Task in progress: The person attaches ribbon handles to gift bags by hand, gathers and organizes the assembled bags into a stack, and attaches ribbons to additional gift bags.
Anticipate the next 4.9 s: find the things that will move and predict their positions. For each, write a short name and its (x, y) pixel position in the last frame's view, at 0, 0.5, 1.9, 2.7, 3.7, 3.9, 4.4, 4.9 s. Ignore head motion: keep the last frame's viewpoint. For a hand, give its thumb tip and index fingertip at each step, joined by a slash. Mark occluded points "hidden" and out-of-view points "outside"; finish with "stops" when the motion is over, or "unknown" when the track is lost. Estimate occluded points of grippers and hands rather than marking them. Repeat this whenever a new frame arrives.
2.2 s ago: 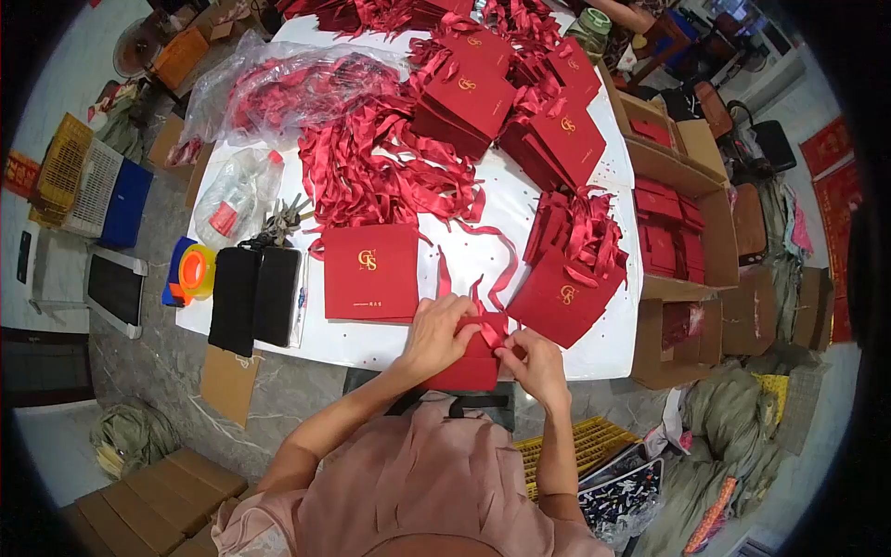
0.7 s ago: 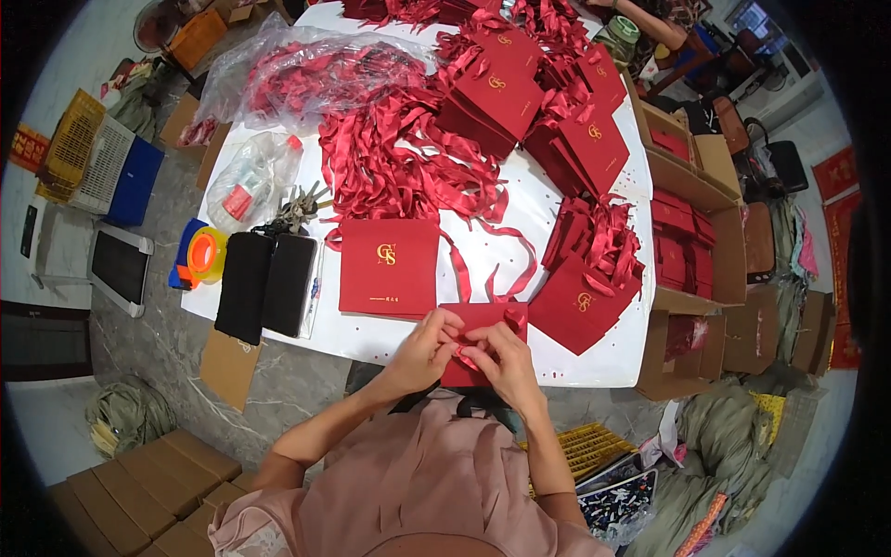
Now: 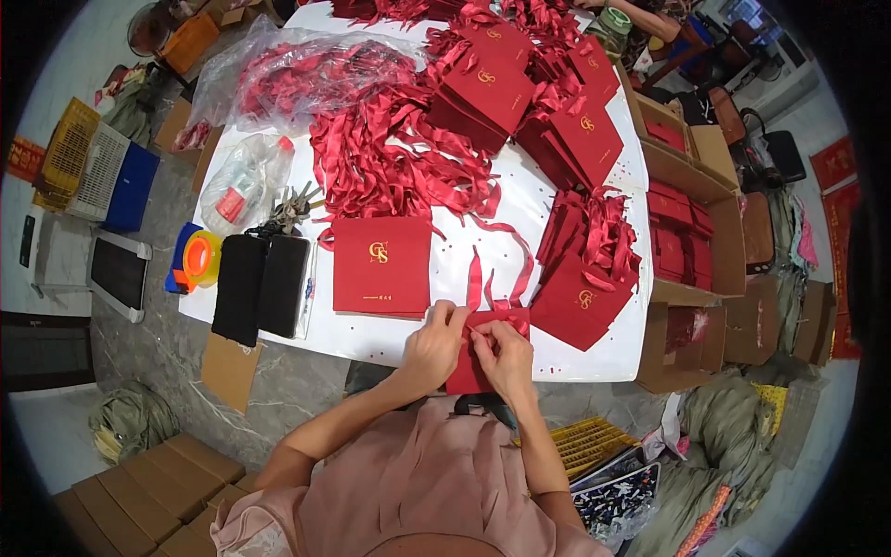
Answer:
red gift bag with gold logo: (486, 350) (485, 357) (472, 358) stops
red satin ribbon: (487, 336) (501, 324) (500, 329) (480, 351) stops
left hand: (462, 337)/(466, 313) (454, 335)/(457, 324) (453, 327)/(453, 324) (465, 339)/(458, 324) (461, 333)/(461, 325) (463, 318)/(461, 309) (471, 304)/(470, 295) (480, 310)/(481, 296)
right hand: (477, 334)/(482, 333) (470, 341)/(479, 344) (456, 338)/(465, 342) (487, 324)/(487, 317) (484, 296)/(481, 298) (506, 286)/(509, 289) (492, 292)/(500, 294) (491, 301)/(490, 294)

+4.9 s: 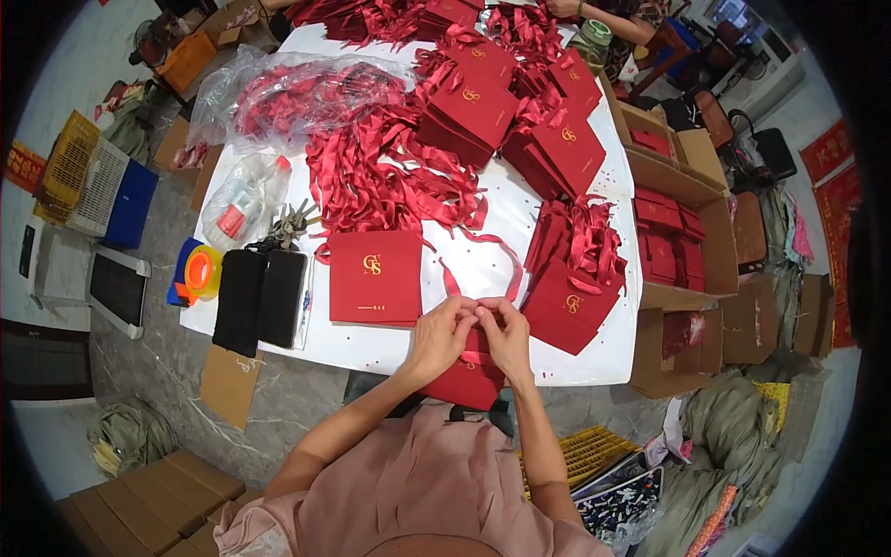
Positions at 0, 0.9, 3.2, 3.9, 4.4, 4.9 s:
red gift bag with gold logo: (466, 368) (469, 368) (576, 301) stops
red gift bag with gold logo: (374, 276) (374, 276) (382, 284) (467, 365) stops
red satin ribbon: (475, 356) (482, 336) (591, 279) stops
red satin ribbon: (517, 263) (517, 263) (513, 283) (508, 348) stops
left hand: (470, 318)/(471, 305) (463, 353)/(457, 323) (398, 273)/(386, 246) (476, 340)/(475, 324) (476, 338)/(482, 327) (479, 346)/(488, 332)
right hand: (481, 309)/(480, 303) (552, 278)/(552, 263) (522, 353)/(520, 349) (503, 346)/(506, 343) stops

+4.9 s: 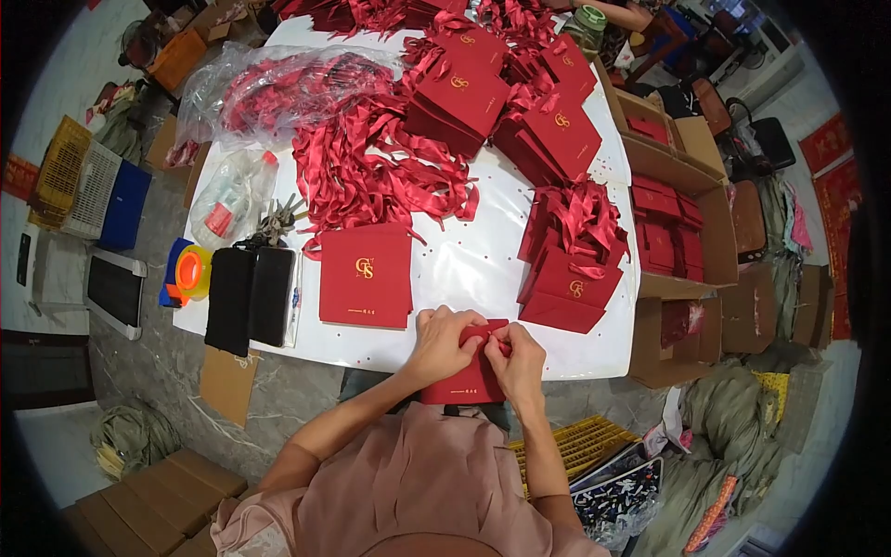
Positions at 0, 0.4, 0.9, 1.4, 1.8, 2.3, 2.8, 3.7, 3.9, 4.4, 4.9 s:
red gift bag with gold logo: (465, 362) (465, 359) (460, 361) (454, 364) (459, 351) (459, 341) (460, 334) (462, 335) (463, 337) (461, 339) (468, 344)
red satin ribbon: (503, 347) (501, 344) (508, 364) (503, 366) (492, 335) (496, 336) (502, 342) (503, 314) (514, 320) (515, 321) (520, 339)
left hand: (472, 340)/(481, 325) (475, 337)/(485, 322) (479, 349)/(489, 338) (486, 355)/(491, 347) (481, 329)/(479, 318) (480, 313)/(476, 302) (479, 365)/(479, 362) (441, 346)/(444, 329) (449, 362)/(453, 342) (428, 319)/(434, 301) (439, 324)/(444, 317)
right hand: (492, 339)/(501, 339) (488, 334)/(496, 333) (505, 332)/(508, 332) (495, 334)/(497, 336) (503, 360)/(510, 356) (490, 367)/(513, 368) (518, 313)/(521, 331) (475, 333)/(481, 331) (468, 323)/(475, 318) (458, 319)/(465, 316) (462, 337)/(468, 337)

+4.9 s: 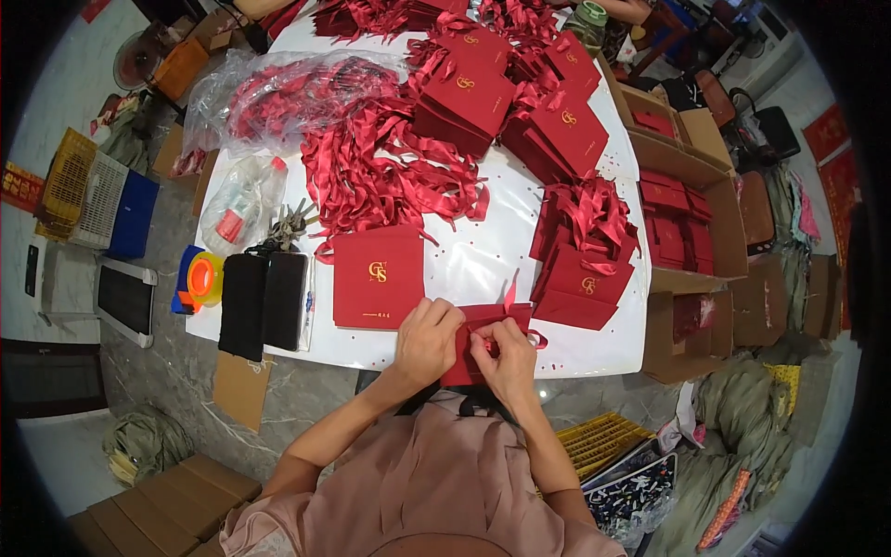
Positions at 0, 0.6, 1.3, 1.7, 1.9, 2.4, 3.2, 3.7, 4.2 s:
red gift bag with gold logo: (483, 344) (492, 366) (480, 367) (492, 365) (494, 367) (491, 359) (485, 363) stops
red satin ribbon: (535, 337) (545, 348) (514, 322) (550, 353) (552, 350) (508, 322) (517, 381) (494, 369) (481, 359)
left hand: (453, 324)/(458, 317) (461, 327)/(463, 322) (466, 332)/(470, 327) (463, 329)/(465, 324) (461, 328)/(465, 325) (466, 330)/(469, 327) (479, 344)/(477, 332) (473, 340)/(473, 332) (468, 306)/(464, 297)
right hand: (476, 337)/(483, 337) (482, 347)/(490, 347) (476, 342)/(485, 343) (491, 348)/(499, 350) (489, 350)/(498, 351) (482, 345)/(488, 347) (492, 326)/(494, 325) (478, 307)/(479, 312) (525, 286)/(534, 293)

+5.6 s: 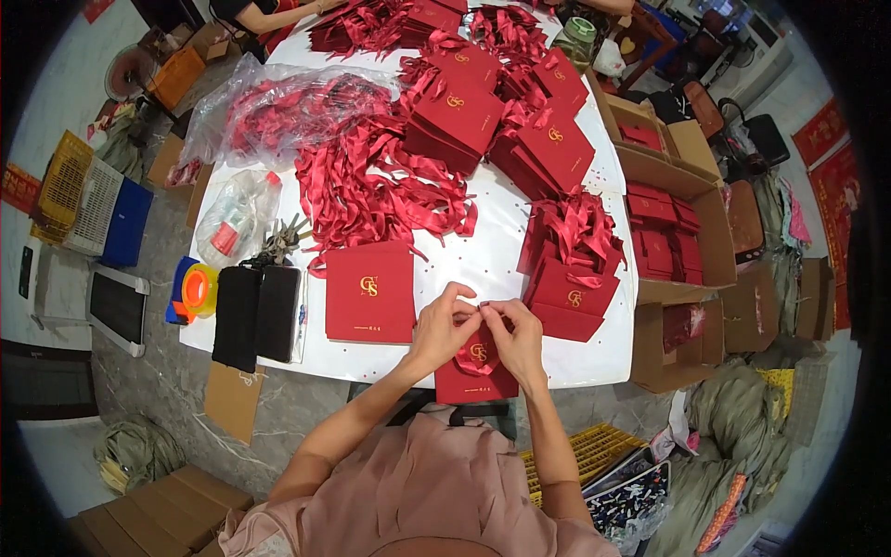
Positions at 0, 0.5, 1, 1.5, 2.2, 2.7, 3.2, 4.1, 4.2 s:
red gift bag with gold logo: (476, 362) (477, 365) (473, 336) (431, 354) (419, 346) (471, 352) (479, 356) (464, 360) (464, 360)
red satin ribbon: (475, 368) (477, 371) (497, 333) (480, 287) (438, 287) (491, 283) (500, 279) (479, 284) (479, 284)
red satin ribbon: hidden hidden hidden hidden (463, 223) (468, 264) (456, 272) (493, 299) (494, 300)
left hand: (479, 314)/(469, 297) (477, 326)/(473, 296) (452, 363)/(448, 313) (416, 379)/(414, 351) (418, 372)/(401, 338) (490, 400)/(499, 341) (498, 314)/(500, 305) (482, 341)/(483, 321) (482, 341)/(483, 321)
right hand: (486, 310)/(489, 307) (480, 317)/(487, 316) (539, 284)/(531, 290) (504, 248)/(498, 258) (465, 236)/(471, 237) (529, 296)/(531, 296) (506, 317)/(509, 308) (504, 340)/(505, 333) (501, 340)/(504, 334)

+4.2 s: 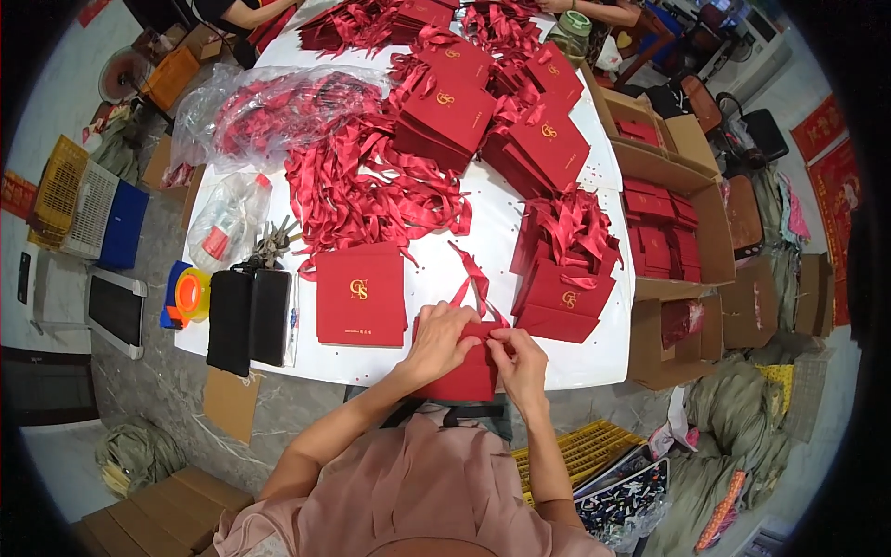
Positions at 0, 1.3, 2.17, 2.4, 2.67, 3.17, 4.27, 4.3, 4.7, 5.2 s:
red gift bag with gold logo: (457, 362) (459, 365) (451, 367) (451, 366) (447, 368) (441, 357) (449, 344) stops
red satin ribbon: (486, 301) (479, 302) (481, 306) (482, 306) (483, 321) (481, 350) (486, 358) (486, 358) (487, 349) (468, 360)
left hand: (474, 342)/(475, 322) (466, 336)/(471, 324) (464, 330)/(471, 322) (466, 329)/(473, 324) (474, 340)/(474, 333) (475, 346)/(477, 339) (475, 331)/(472, 319) (477, 339)/(475, 323) (470, 365)/(474, 354) (452, 357)/(458, 341)
right hand: (494, 341)/(496, 335) (486, 339)/(491, 339) (475, 339)/(481, 335) (471, 337)/(483, 327) (481, 342)/(490, 329) (478, 324)/(473, 330) (488, 342)/(484, 354) (488, 339)/(482, 351) (508, 330)/(502, 339) (470, 361)/(478, 341)

